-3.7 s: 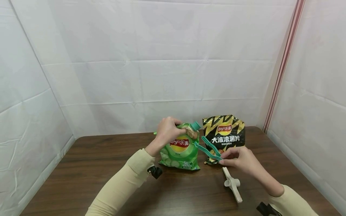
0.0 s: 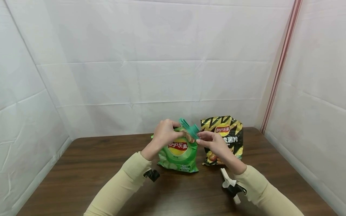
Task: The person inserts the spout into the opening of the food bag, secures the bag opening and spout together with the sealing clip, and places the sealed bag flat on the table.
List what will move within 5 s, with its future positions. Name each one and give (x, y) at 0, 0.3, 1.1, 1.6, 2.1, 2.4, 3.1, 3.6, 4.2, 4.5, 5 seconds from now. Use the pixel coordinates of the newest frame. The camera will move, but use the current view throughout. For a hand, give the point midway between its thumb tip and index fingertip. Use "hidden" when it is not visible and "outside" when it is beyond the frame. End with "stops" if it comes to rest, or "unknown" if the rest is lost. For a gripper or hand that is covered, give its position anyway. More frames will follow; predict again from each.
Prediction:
left hand: (178, 133) (181, 127) (182, 122) (181, 121) (181, 122) (180, 121) (181, 121) (181, 121) (182, 121) (177, 122) (164, 124)
right hand: (192, 136) (192, 136) (189, 133) (186, 131) (186, 131) (186, 131) (187, 131) (187, 131) (187, 132) (189, 132) (191, 136)

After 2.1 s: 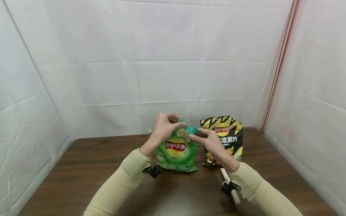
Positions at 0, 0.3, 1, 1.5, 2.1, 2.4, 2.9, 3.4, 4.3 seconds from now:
left hand: (180, 122) (179, 122) (180, 121) (180, 121) (181, 121) (176, 122) (163, 125) (161, 136) (159, 146)
right hand: (186, 131) (185, 131) (187, 131) (186, 132) (187, 132) (189, 132) (190, 137) (186, 147) (184, 148)

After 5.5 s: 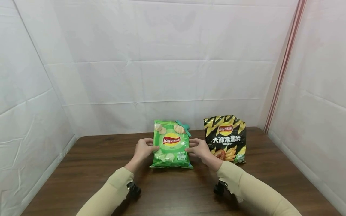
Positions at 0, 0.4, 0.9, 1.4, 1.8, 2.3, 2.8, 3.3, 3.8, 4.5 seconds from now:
teal sealing clip: (183, 128) (183, 130) (180, 132) stops
left hand: (156, 143) (155, 141) (153, 139) (153, 141) (153, 143) (152, 141) (154, 136) (169, 139) (181, 144) (195, 152)
right hand: (183, 143) (182, 142) (180, 144) (179, 144) (179, 144) (180, 144) (185, 142) (195, 142) (209, 145) (225, 157)

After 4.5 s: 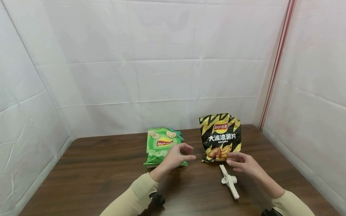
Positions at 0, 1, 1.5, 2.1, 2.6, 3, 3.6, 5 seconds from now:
white sealing clip: (229, 181) (228, 180) (228, 180) (226, 178) (223, 168) (218, 160) (207, 158) (203, 152)
white spout: (230, 180) (228, 179) (228, 178) (226, 176) (224, 166) (219, 158) (209, 156) (207, 148)
left hand: (191, 151) (195, 156) (195, 155) (195, 155) (194, 150) (195, 144) (193, 144) (186, 146)
right hand: (221, 155) (221, 175) (221, 176) (219, 173) (216, 162) (212, 157) (202, 156) (200, 146)

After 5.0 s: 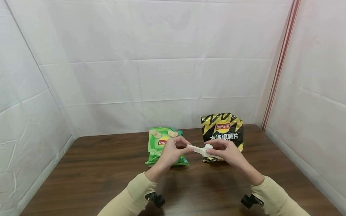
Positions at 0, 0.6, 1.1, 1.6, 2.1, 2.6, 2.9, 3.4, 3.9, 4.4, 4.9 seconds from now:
white sealing clip: (204, 152) (207, 155) (210, 159) (210, 160) (208, 164) (207, 165) (207, 166) (206, 167) (208, 169) (209, 173) (211, 178)
white spout: (208, 148) (210, 151) (212, 154) (212, 156) (210, 159) (209, 161) (209, 161) (208, 163) (209, 165) (210, 169) (211, 173)
left hand: (188, 146) (189, 146) (191, 150) (191, 151) (190, 153) (189, 155) (189, 156) (188, 157) (189, 160) (190, 166) (192, 173)
right hand: (202, 145) (203, 147) (205, 151) (205, 153) (203, 156) (202, 156) (202, 157) (201, 159) (202, 160) (203, 163) (204, 167)

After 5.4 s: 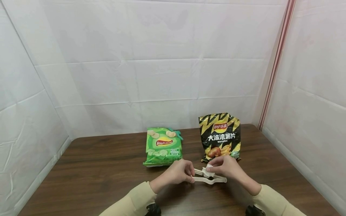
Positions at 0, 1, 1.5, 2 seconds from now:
white spout: (209, 172) (218, 157) (223, 151) (225, 149)
left hand: (189, 175) (190, 169) (191, 139) (193, 122)
right hand: (202, 164) (212, 151) (217, 145) (220, 143)

